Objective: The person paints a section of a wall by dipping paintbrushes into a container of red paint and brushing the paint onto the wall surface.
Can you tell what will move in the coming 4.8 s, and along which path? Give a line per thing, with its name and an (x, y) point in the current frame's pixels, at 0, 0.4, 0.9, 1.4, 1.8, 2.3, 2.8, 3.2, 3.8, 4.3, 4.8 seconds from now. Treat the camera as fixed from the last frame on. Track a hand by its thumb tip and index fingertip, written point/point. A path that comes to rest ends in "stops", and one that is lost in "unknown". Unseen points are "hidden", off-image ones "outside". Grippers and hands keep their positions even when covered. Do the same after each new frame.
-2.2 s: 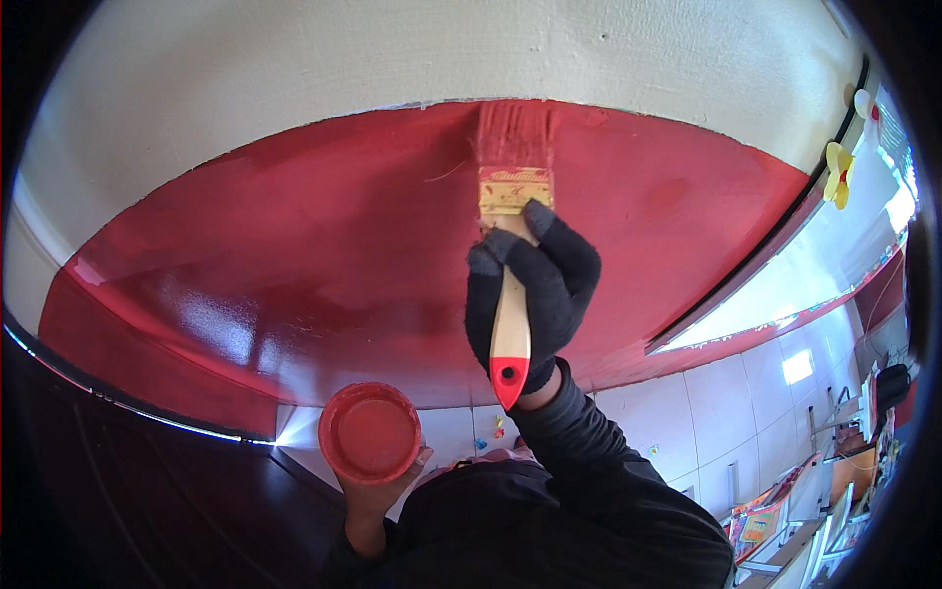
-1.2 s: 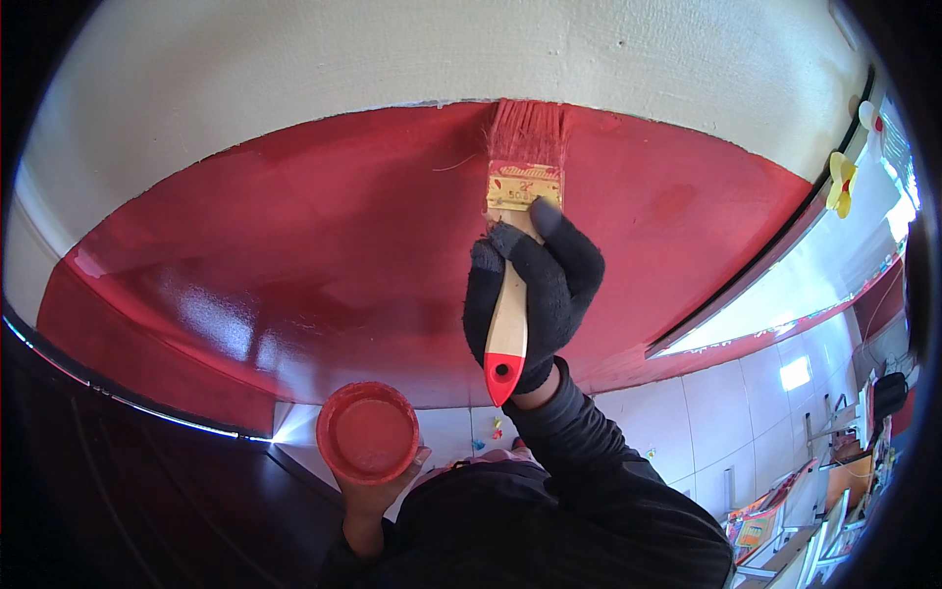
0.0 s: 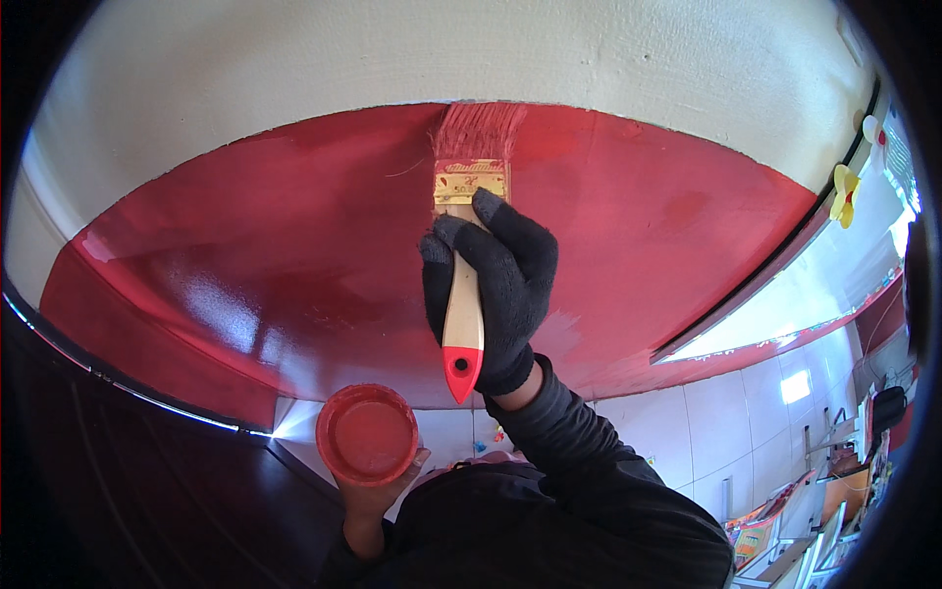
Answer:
wooden paintbrush with red tip: (469, 215) (440, 214) (489, 233) (493, 253) (725, 267) (617, 284) (498, 360) (542, 385) (524, 365) (530, 355) (429, 384)
red plastic paint cup: (367, 436) (362, 439) (365, 439) (375, 433) (382, 427) (389, 426) (374, 433) (379, 443) (388, 434) (386, 430) (423, 428)
left hand: (426, 462)/(351, 409) (423, 463)/(352, 414) (429, 465)/(354, 415) (436, 459)/(364, 406) (441, 455)/(378, 399) (449, 453)/(386, 392) (424, 466)/(358, 413) (425, 470)/(352, 412) (435, 463)/(364, 405) (431, 462)/(361, 403) (465, 462)/(389, 396)
right hand: (428, 249)/(449, 231) (406, 247)/(428, 230) (472, 264)/(484, 241) (504, 279)/(500, 270) (725, 277)/(734, 258) (619, 285)/(612, 265) (504, 379)/(481, 367) (546, 391)/(547, 365) (546, 361)/(537, 350) (557, 355)/(551, 332) (481, 397)/(458, 384)

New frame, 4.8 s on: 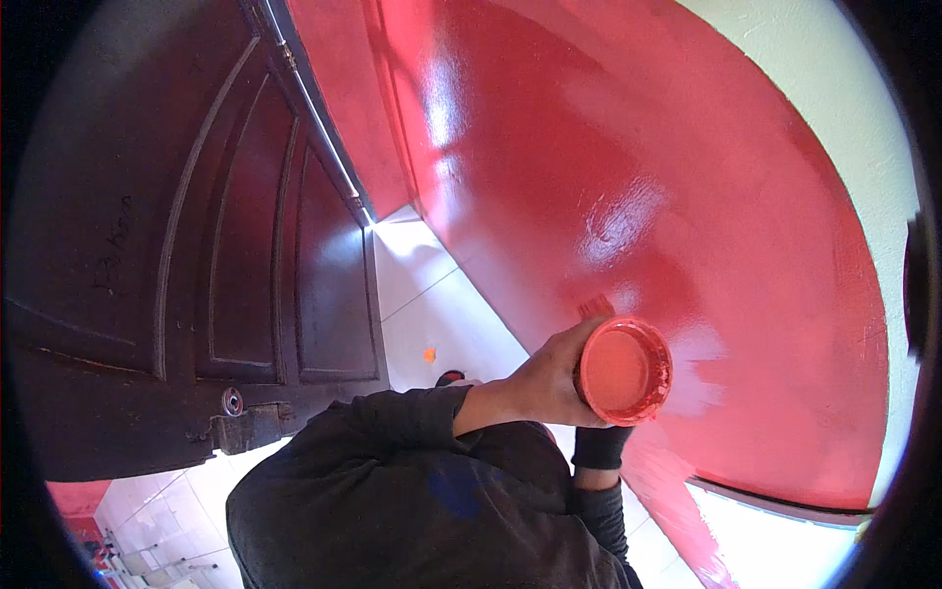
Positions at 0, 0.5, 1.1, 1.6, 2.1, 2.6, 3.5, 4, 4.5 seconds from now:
wooden paintbrush with red tip: (606, 333) (601, 320) (613, 318) (643, 339) (771, 432) (765, 393) (743, 373) (703, 373) (685, 360)
red plastic paint cup: (624, 371) (619, 377) (628, 379) (609, 378) (622, 380) (633, 377) (625, 372) (620, 362) (597, 330)
left hand: (618, 424)/(629, 324) (617, 431)/(626, 335) (612, 436)/(648, 340) (596, 436)/(627, 347) (609, 435)/(640, 348) (623, 429)/(647, 336) (617, 431)/(642, 330) (619, 423)/(638, 331) (587, 396)/(614, 299)
right hand: (631, 382)/(622, 355) (622, 372)/(606, 344) (609, 371)/(620, 343) (642, 370)/(645, 348) (794, 456)/(800, 437) (772, 392)/(798, 367) (773, 355)/(776, 347) (741, 371)/(722, 360) (724, 370)/(704, 353)

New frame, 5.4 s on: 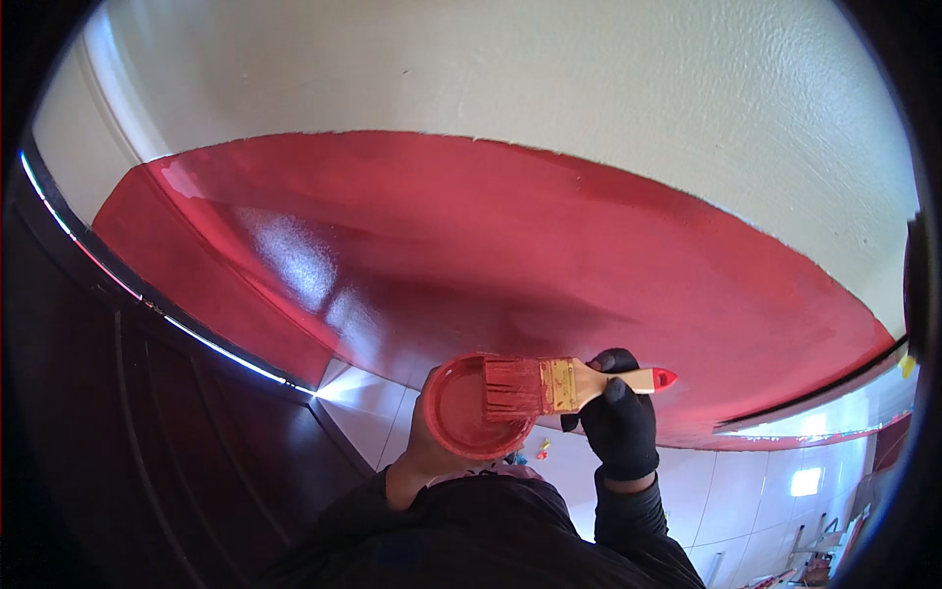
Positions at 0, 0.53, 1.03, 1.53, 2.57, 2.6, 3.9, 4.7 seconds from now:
wooden paintbrush with red tip: (577, 384) (617, 349) (581, 315) (553, 313) (489, 290) (490, 291) (551, 308) (575, 306)
red plastic paint cup: (478, 406) (489, 360) (415, 339) (382, 332) (365, 347) (366, 346) (371, 347) (382, 347)
left hand: (509, 457)/(477, 371) (512, 418)/(496, 335) (394, 392)/(445, 329) (400, 389)/(436, 318) (380, 413)/(403, 345) (379, 413)/(402, 345) (387, 405)/(406, 334) (398, 404)/(418, 331)
right hand: (619, 383)/(599, 366) (650, 383)/(650, 350) (577, 369)/(613, 355) (534, 378)/(584, 354) (456, 343)/(461, 328) (457, 343)/(460, 327) (486, 331)/(492, 336) (505, 339)/(534, 326)

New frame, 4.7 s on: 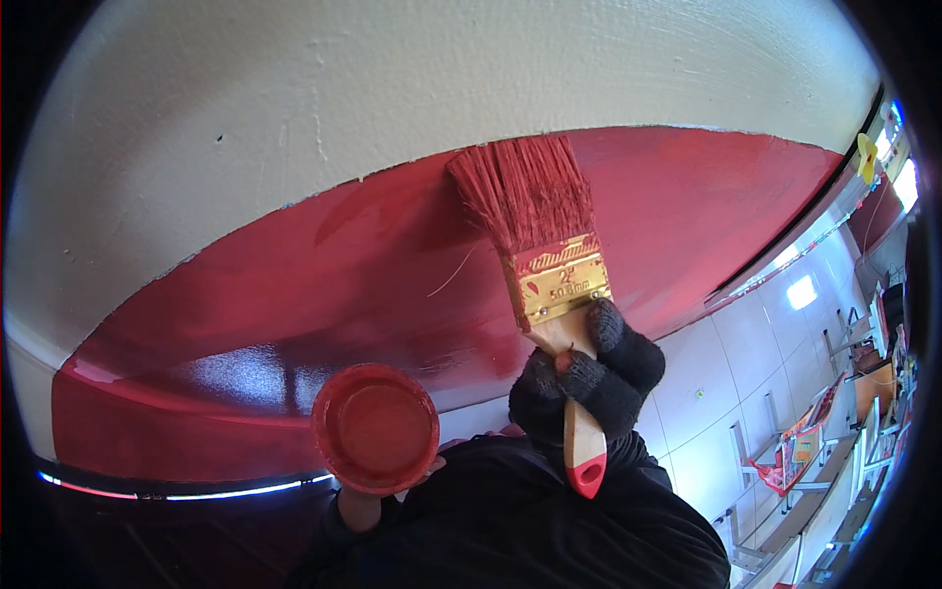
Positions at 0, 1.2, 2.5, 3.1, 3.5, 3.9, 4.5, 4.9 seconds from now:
wooden paintbrush with red tip: (562, 302) (611, 290) (702, 262) (709, 270) (644, 277) (471, 335) (403, 365) (596, 280)
red plastic paint cup: (375, 428) (396, 422) (408, 413) (405, 414) (392, 417) (363, 422) (351, 432) (355, 433)
left hand: (426, 470)/(400, 393) (445, 462)/(418, 381) (457, 453)/(425, 367) (456, 448)/(421, 359) (449, 449)/(410, 359) (434, 453)/(388, 363) (414, 465)/(347, 380) (419, 478)/(346, 396)
right hand: (504, 372)/(536, 354) (557, 356)/(602, 347) (701, 308)/(718, 293) (688, 322)/(725, 290) (586, 331)/(655, 305) (466, 417)/(458, 377) (431, 452)/(418, 396) (661, 342)/(652, 270)

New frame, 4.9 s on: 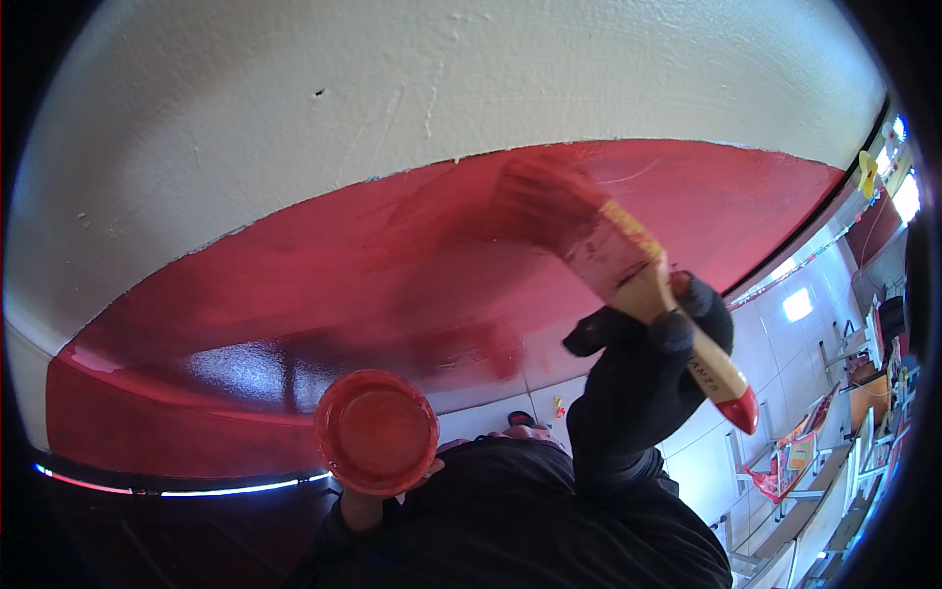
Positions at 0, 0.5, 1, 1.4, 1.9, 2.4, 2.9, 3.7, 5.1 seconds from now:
wooden paintbrush with red tip: (636, 277) (577, 324) (748, 308) (525, 333) (421, 393) (415, 358) (726, 319) (476, 350) (462, 322)
red plastic paint cup: (375, 431) (357, 443) (335, 447) (320, 445) (316, 445) (329, 452) (318, 452) hidden (314, 469)
left hand: (439, 477)/(367, 393) (418, 484)/(368, 405) (402, 479)/(326, 404) (381, 465)/(303, 405) (374, 483)/(311, 403) (389, 496)/(324, 434) (365, 498)/(291, 421) unknown
right hand: (698, 331)/(682, 270) (573, 370)/(589, 347) (764, 337)/(768, 315) (515, 388)/(520, 357) (440, 437)/(425, 429) (403, 394)/(408, 389) (717, 329)/(734, 309) (490, 368)/(505, 344) (466, 352)/(468, 306)

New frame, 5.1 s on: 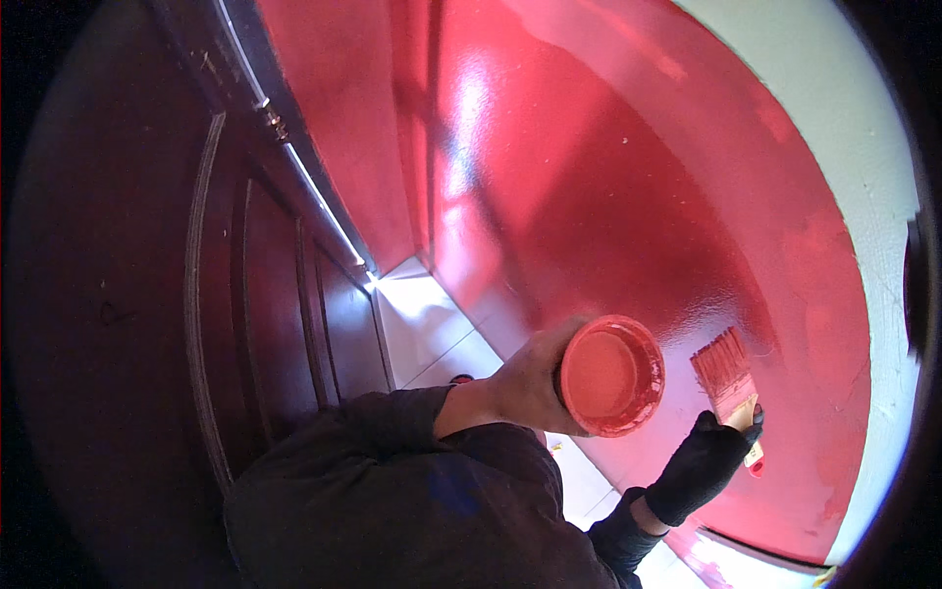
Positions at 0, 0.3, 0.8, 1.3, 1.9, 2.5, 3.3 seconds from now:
wooden paintbrush with red tip: (737, 405) (742, 407) (742, 409) (743, 407) (744, 414) (743, 414) (587, 329)
red plastic paint cup: (609, 375) (614, 386) (616, 386) (620, 386) (623, 373) (619, 369) (607, 407)
left hand: (602, 433)/(620, 328) (606, 450)/(628, 341) (607, 447)/(627, 340) (606, 448)/(629, 339) (607, 438)/(632, 328) (608, 440)/(626, 322) (606, 459)/(618, 360)
right hand: (712, 415)/(755, 406) (714, 420)/(757, 412) (717, 420)/(754, 412) (723, 416)/(758, 413) (725, 421)/(758, 416) (719, 425)/(758, 417) (614, 409)/(606, 384)

